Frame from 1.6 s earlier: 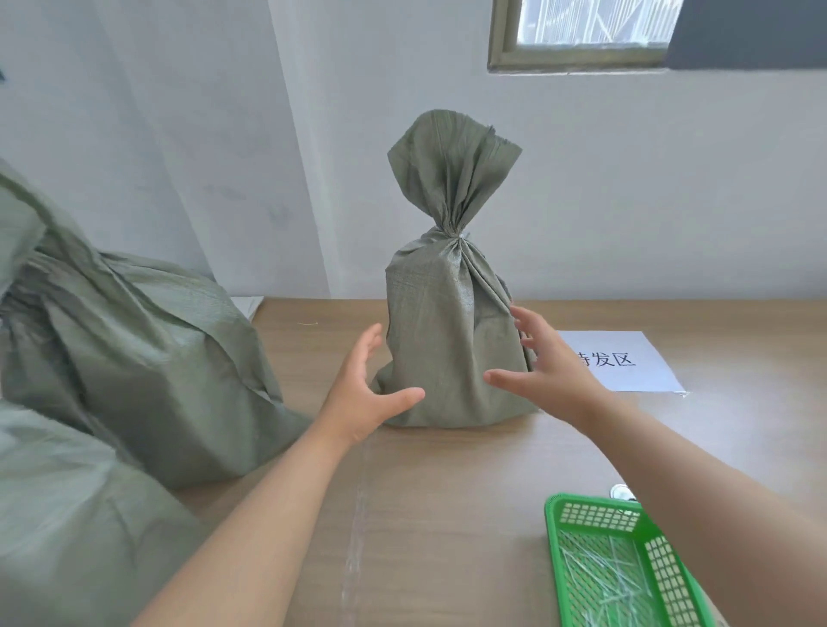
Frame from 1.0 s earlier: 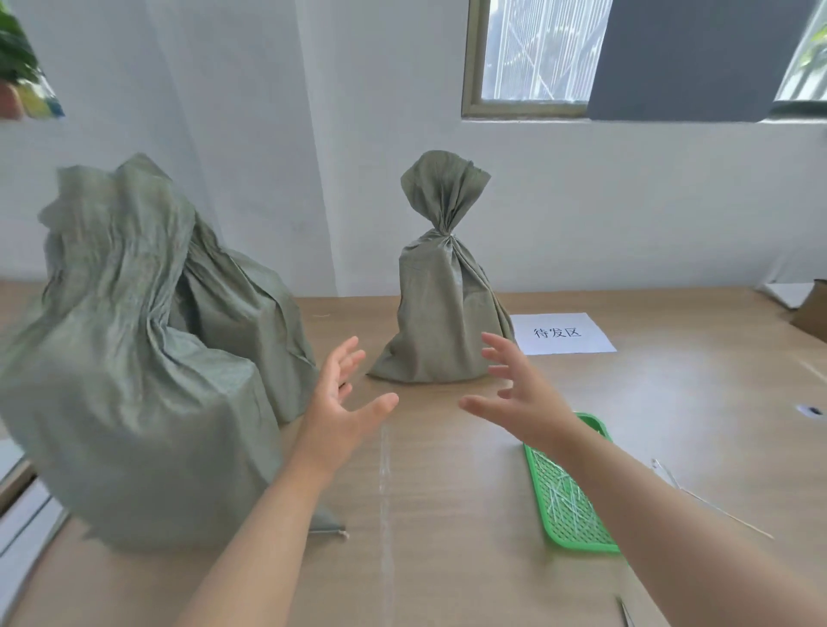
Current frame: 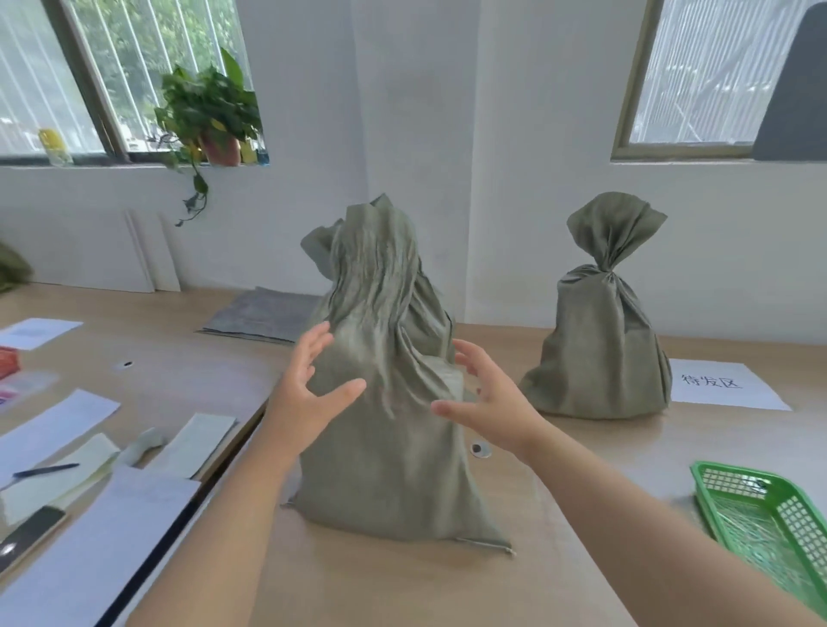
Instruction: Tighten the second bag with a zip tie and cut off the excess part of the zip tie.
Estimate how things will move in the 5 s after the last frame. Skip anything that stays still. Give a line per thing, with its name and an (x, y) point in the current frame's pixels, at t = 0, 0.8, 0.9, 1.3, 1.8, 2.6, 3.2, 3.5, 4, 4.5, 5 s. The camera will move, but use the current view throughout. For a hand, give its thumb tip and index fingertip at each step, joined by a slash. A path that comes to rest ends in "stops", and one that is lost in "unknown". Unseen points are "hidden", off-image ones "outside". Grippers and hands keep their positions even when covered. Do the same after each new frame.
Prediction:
gray-green woven bag: (381, 394) (374, 400) (379, 402) (427, 402) (634, 488) (771, 521) outside outside (811, 526) (796, 514) (808, 490)
left hand: (364, 384)/(335, 324) (357, 345)/(349, 343) (354, 354)/(343, 370) (390, 343)/(419, 312) (590, 381)/(611, 338) outside/(819, 411) outside outside outside/(805, 403) (825, 394)/(793, 387) outside
right hand: (433, 404)/(454, 340) (407, 390)/(431, 343) (419, 398)/(427, 360) (483, 381)/(476, 389) (715, 418)/(673, 419) (806, 444)/(768, 420) outside outside outside outside outside

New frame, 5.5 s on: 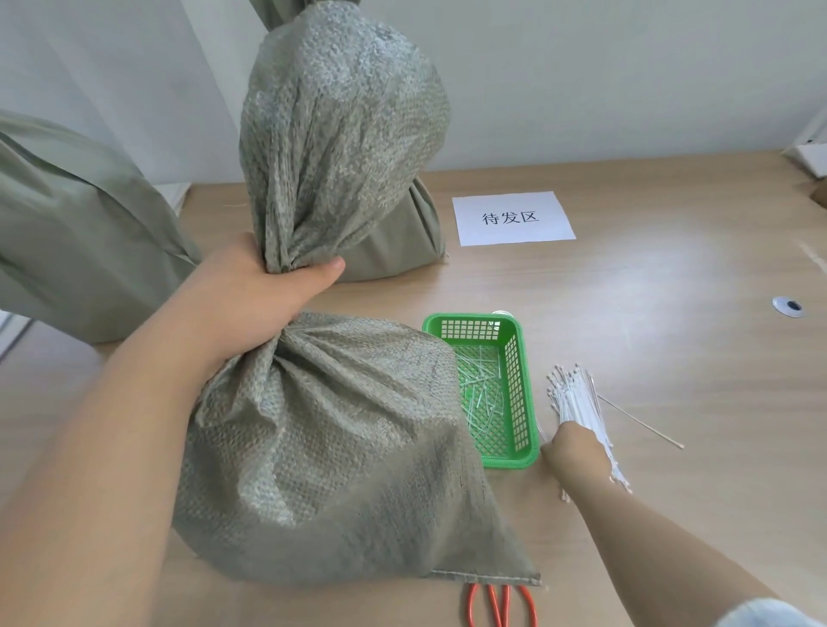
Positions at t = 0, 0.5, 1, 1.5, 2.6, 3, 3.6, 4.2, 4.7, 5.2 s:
gray-green woven bag: (326, 375) (322, 377) (325, 378) (295, 416) (261, 421) (270, 419) (249, 419) (229, 430) (211, 449) (210, 451)
white zip tie: hidden hidden (564, 428) (559, 349) (277, 290) (270, 292) (258, 295) (233, 310) (207, 324) (181, 337)
left hand: (354, 250)/(341, 257) (345, 256)/(334, 264) (342, 257)/(340, 272) (314, 281)/(273, 312) (240, 314)/(247, 269) (244, 313)/(251, 276) (240, 307)/(234, 261) (221, 319)/(222, 270) (212, 333)/(241, 324) (212, 331)/(232, 312)
right hand: (557, 451)/(559, 453) (540, 443)/(556, 455) (564, 443)/(557, 436) (564, 353)/(554, 354) (307, 280)/(272, 318) (293, 287)/(286, 294) (297, 298)/(252, 299) (188, 334)/(193, 323) (95, 401)/(195, 368) (163, 348)/(190, 376)

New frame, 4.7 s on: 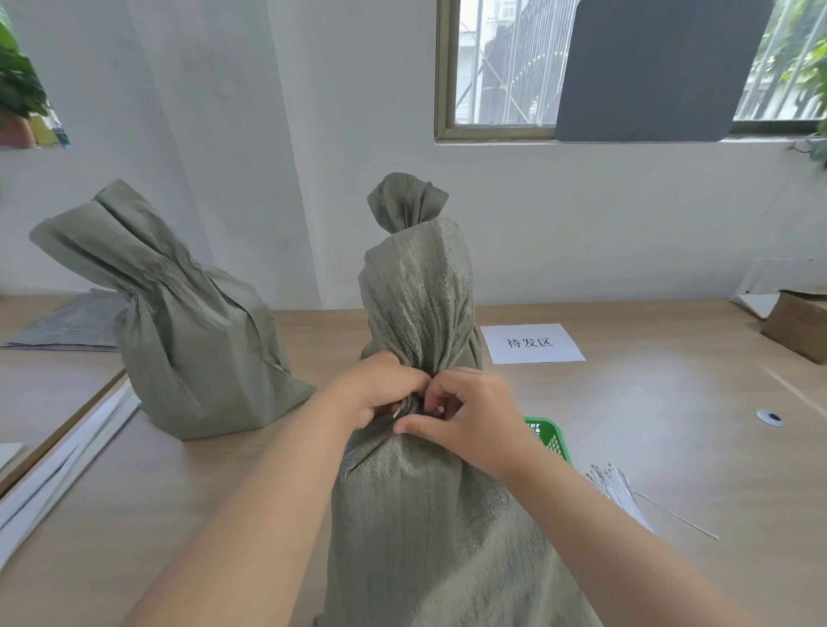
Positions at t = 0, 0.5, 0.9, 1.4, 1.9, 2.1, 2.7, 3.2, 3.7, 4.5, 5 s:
white zip tie: (426, 391) (410, 399) (426, 400) (424, 411) (440, 407) (444, 398) (441, 399) (440, 395) (441, 396) (442, 402) (450, 405)
left hand: (428, 397)/(431, 395) (410, 400)/(430, 387) (432, 406)/(433, 394) (443, 383)/(415, 401) (444, 408)/(436, 406) (439, 402)/(433, 404) (437, 400)/(431, 404) (441, 400)/(434, 408) (440, 401)/(434, 408) (439, 405)/(437, 404) (444, 418)/(446, 408)
right hand: (393, 425)/(434, 412) (416, 401)/(432, 416) (433, 382)/(451, 409) (445, 406)/(464, 423) (447, 402)/(448, 419) (450, 411)/(439, 400) (448, 405)/(437, 397) (447, 399)/(438, 397) (444, 398)/(437, 396) (446, 405)/(444, 413) (449, 402)/(450, 420)

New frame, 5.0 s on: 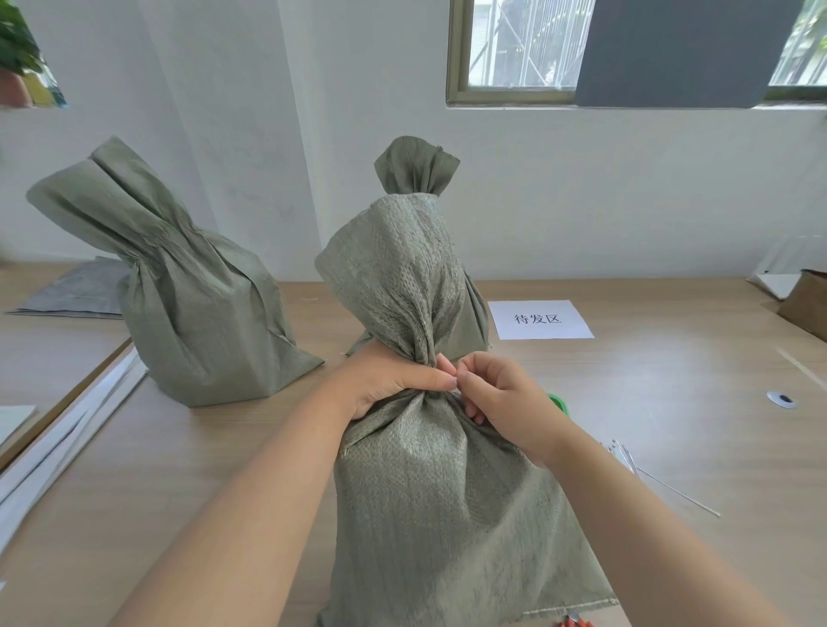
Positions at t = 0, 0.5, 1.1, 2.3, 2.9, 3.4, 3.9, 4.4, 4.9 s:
white zip tie: (457, 376) (459, 378) (457, 380) (449, 378) (442, 389) (454, 382) (468, 365) (467, 368) (463, 374)
red-handled scissors: (572, 621) (572, 621) (572, 621) (572, 621) (572, 621) (572, 621) (572, 621) (572, 621) outside
right hand: (456, 374)/(457, 391) (457, 376)/(462, 393) (466, 378)/(464, 389) (457, 377)/(453, 378) (457, 390)/(483, 395) (471, 386)/(473, 383) (549, 408)/(556, 391) (570, 580)/(575, 553) outside

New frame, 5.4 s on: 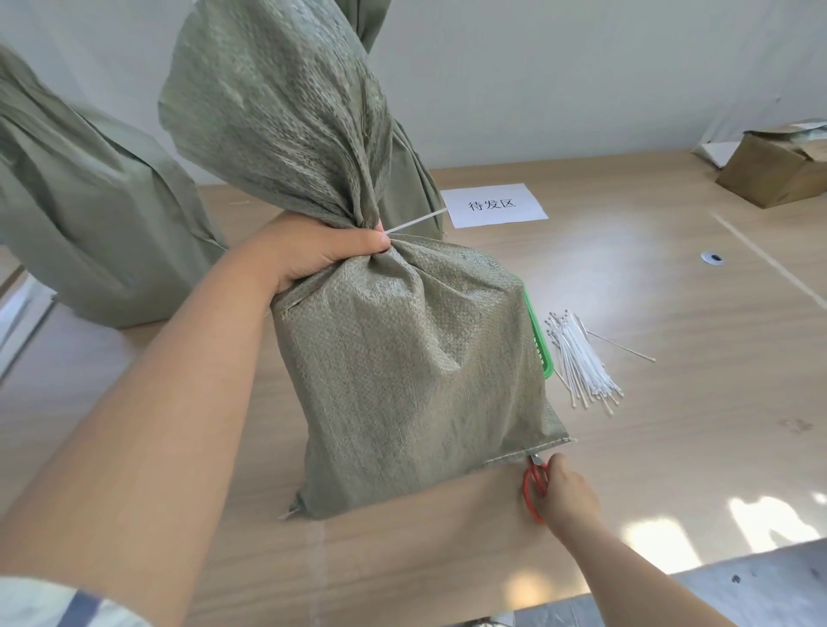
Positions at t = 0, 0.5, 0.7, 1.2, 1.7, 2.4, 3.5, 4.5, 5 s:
gray-green woven bag: (398, 304) (391, 302) (393, 306) (380, 303) (378, 305) (369, 300) (368, 299) (364, 305) (386, 298)
white zip tie: (413, 222) (413, 221) (412, 221) (402, 214) (400, 214) (396, 204) (397, 209) (371, 226) (361, 214)
red-handled scissors: (536, 481) (585, 441) (580, 395) (539, 218) (457, 187) (397, 219) (390, 231) (410, 248) (517, 281)
left hand: (393, 244)/(387, 237) (389, 245)/(384, 239) (389, 243)/(383, 241) (372, 235)/(381, 229) (376, 230)/(378, 229) (371, 222)/(370, 212) (360, 196)/(357, 184) (364, 211)/(359, 195) (363, 193)/(352, 182)
right hand: (533, 471)/(552, 481) (584, 453)/(588, 432) (570, 393)/(574, 386) (515, 248)/(523, 240) (437, 246)/(470, 258) (393, 260)/(422, 292) (379, 256)/(411, 292) (394, 267)/(432, 287) (503, 284)/(517, 282)

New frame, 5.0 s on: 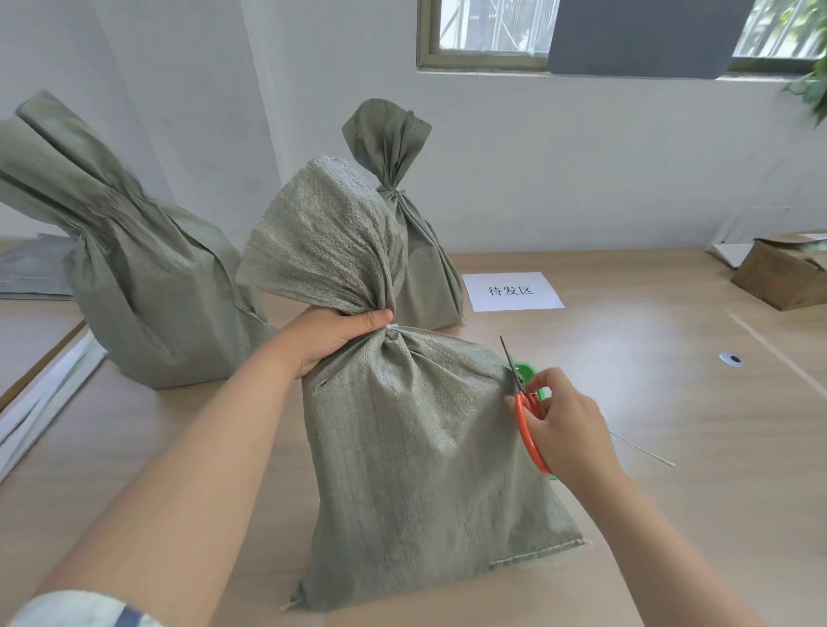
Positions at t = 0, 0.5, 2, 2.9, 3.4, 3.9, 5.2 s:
gray-green woven bag: (407, 403) (408, 396) (419, 406) (418, 420) (419, 417) (395, 404) (775, 215)
white zip tie: (392, 327) (391, 325) (397, 340) (401, 357) (396, 360) (368, 337) (781, 111)
red-handled scissors: (525, 410) (562, 507) (556, 573) stops
left hand: (395, 311)/(387, 299) (395, 311)/(384, 299) (406, 331)/(381, 306) (337, 369)/(333, 363) (375, 494)/(334, 447) (329, 498)/(302, 449) (689, 237)/(647, 220)
right hand: (515, 394)/(528, 394) (557, 494)/(570, 497) (582, 511)/(573, 483) (482, 419)/(474, 372) (499, 460)/(495, 383) (495, 463)/(487, 385) outside

